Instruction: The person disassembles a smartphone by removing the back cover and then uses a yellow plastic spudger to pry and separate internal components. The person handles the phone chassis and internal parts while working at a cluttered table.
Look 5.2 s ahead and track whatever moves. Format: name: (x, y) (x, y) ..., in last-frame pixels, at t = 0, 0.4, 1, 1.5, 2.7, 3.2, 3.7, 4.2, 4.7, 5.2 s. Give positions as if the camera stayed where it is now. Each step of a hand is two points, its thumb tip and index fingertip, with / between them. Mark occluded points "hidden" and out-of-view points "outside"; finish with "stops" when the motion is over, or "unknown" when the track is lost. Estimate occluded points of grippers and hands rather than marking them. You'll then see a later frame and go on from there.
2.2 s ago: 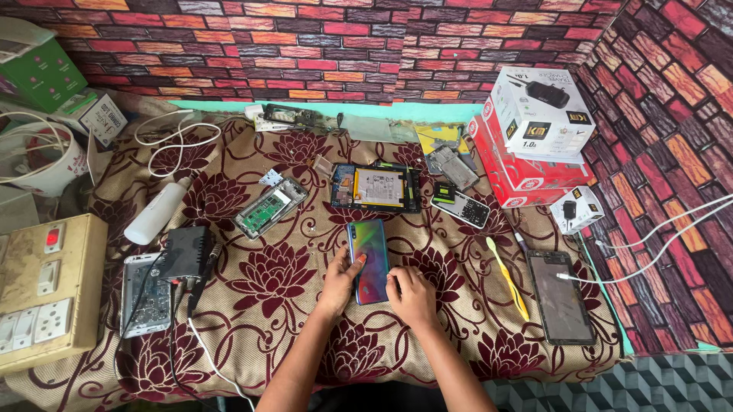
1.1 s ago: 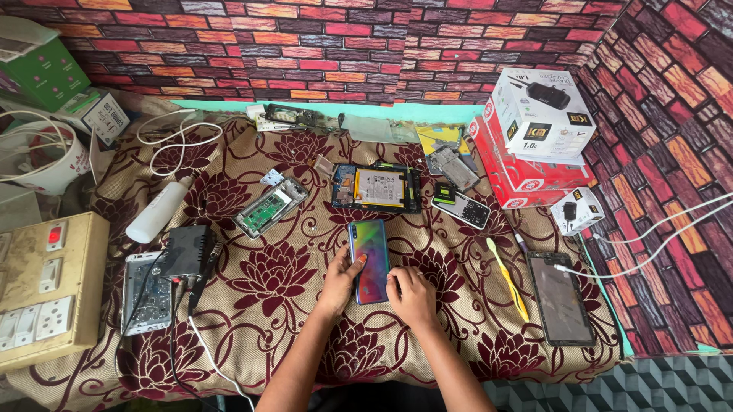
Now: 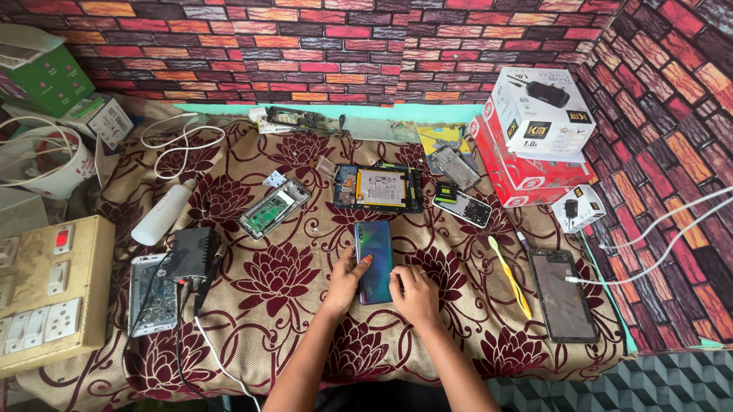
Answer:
left hand: (370, 259)/(370, 248) (373, 264)/(373, 249) (376, 267)/(374, 248) (376, 267)/(374, 253) (374, 264)/(372, 247) (374, 262)/(373, 245) (372, 261)/(369, 245) (366, 259)/(363, 245) (365, 258)/(362, 243) (362, 256)/(356, 241)
right hand: (395, 275)/(397, 273) (399, 244)/(407, 241) (361, 249)/(380, 229) (355, 249)/(377, 227) (360, 247)/(384, 226) (368, 241)/(396, 227) (364, 235)/(394, 223) (357, 235)/(389, 225) (355, 234)/(386, 221) (349, 235)/(381, 226)

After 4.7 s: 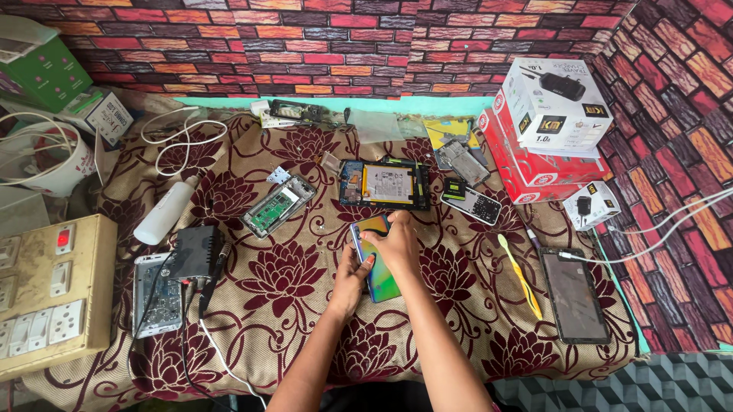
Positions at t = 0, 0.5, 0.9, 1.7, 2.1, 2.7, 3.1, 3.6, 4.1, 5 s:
smartphone body: (376, 259) (369, 255) (366, 252) (359, 248) (356, 246) (354, 246) (357, 246) (383, 258) (378, 282) (374, 275)
phone back cover: (377, 259) (370, 255) (367, 252) (361, 248) (357, 246) (355, 246) (358, 246) (383, 258) (378, 282) (375, 275)
left hand: (372, 258)/(368, 243) (369, 256)/(363, 240) (366, 256)/(359, 239) (356, 252)/(351, 242) (351, 251)/(344, 239) (347, 249)/(340, 237) (349, 248)/(342, 237) (321, 248)/(375, 252) (374, 262)/(400, 264) (372, 264)/(392, 258)
right hand: (361, 233)/(393, 220) (356, 235)/(389, 225) (355, 241)/(387, 234) (360, 248)/(389, 248) (359, 253)/(389, 253) (363, 263)/(395, 263) (369, 264)/(393, 265) (403, 255)/(422, 232) (397, 266)/(401, 239) (383, 260)/(396, 234)

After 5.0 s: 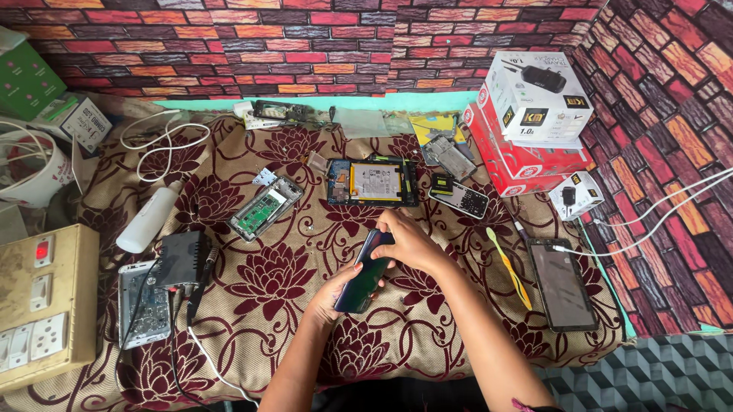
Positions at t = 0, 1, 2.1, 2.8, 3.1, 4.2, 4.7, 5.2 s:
smartphone body: (363, 272) (359, 264) (355, 256) stops
phone back cover: (364, 272) (360, 265) (357, 254) (360, 254) (378, 257) (407, 242) (403, 242) (426, 235)
left hand: (360, 262)/(381, 255) (354, 255)/(370, 249) (332, 242)/(366, 239) (335, 242)/(365, 238) (334, 241)/(363, 244) (328, 239)/(364, 235) stops
right hand: (372, 258)/(384, 230) (369, 246)/(397, 241) (341, 293)/(368, 257) (349, 291)/(369, 255) (382, 275)/(383, 256) (412, 258)/(418, 244) (419, 262)/(422, 250) (455, 231)/(452, 234)

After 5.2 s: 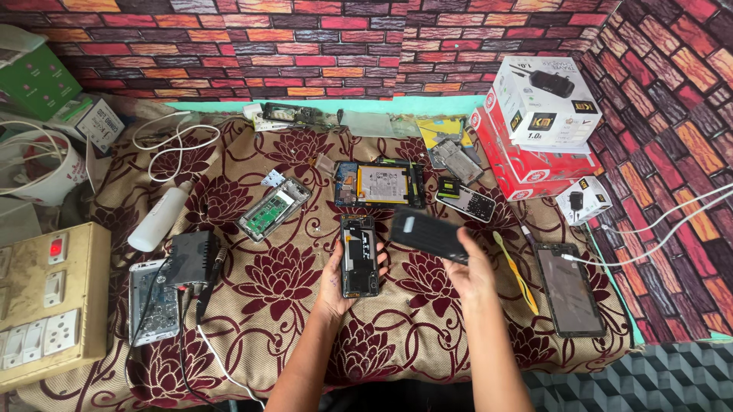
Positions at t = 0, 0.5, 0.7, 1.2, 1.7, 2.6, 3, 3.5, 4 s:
smartphone body: (359, 257) (359, 257) (358, 257) (363, 259) (369, 266) stops
phone back cover: (431, 236) (432, 226) (423, 238) (424, 251) (412, 251) stops
left hand: (337, 240)/(370, 235) (335, 239)/(369, 234) (335, 239)/(370, 235) (340, 239)/(378, 237) (344, 245)/(385, 246) (345, 250)/(387, 255) (348, 251)/(389, 255) (349, 250)/(388, 253) (350, 252)/(385, 258)
right hand: (460, 232)/(457, 235) (458, 225)/(460, 223) (450, 228)/(452, 227) (411, 217)/(415, 214) (407, 218)/(400, 218) (395, 242)/(389, 232) (396, 239)/(391, 230) (392, 238)/(390, 231) (396, 241)/(396, 236)

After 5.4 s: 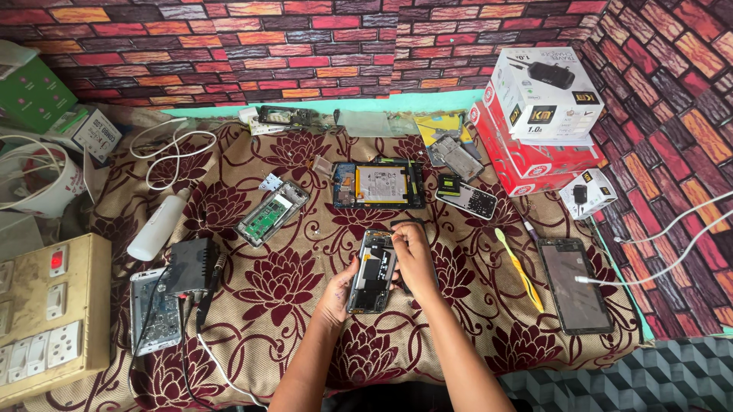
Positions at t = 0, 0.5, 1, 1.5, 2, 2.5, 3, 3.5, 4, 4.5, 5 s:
smartphone body: (372, 271) (371, 272) (370, 273) (372, 274) (374, 277) (375, 253) (350, 244) (341, 247) stops
left hand: (355, 254)/(387, 258) (351, 249)/(388, 252) (351, 250)/(388, 254) (352, 249)/(391, 256) (358, 254)/(394, 262) (321, 243)/(372, 241) (371, 266)/(373, 243) (369, 265)/(366, 232) stops
right hand: (395, 235)/(395, 236) (397, 230)/(394, 228) (389, 233)/(392, 227) (407, 237)/(399, 230) (387, 238)/(379, 229) (417, 236)/(415, 222) (379, 266)/(386, 247) (383, 268)/(390, 252) (388, 264)/(391, 254) (386, 256)/(392, 254) (390, 255)/(391, 254)

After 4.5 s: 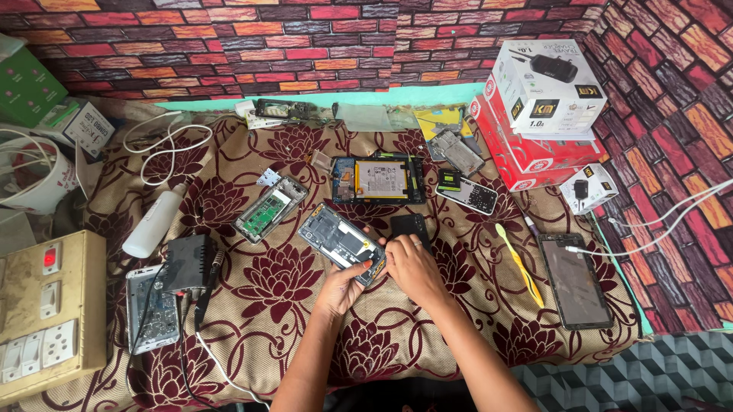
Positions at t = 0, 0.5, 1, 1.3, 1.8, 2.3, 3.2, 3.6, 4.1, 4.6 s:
right hand: (386, 253)/(392, 251) (390, 252)/(391, 251) (409, 231)/(398, 230) (402, 234)/(398, 231) (386, 256)/(388, 253) (387, 256)/(395, 249) (397, 250)/(396, 247) (391, 261)/(397, 257) (396, 256)/(401, 256) (436, 259)/(439, 252)

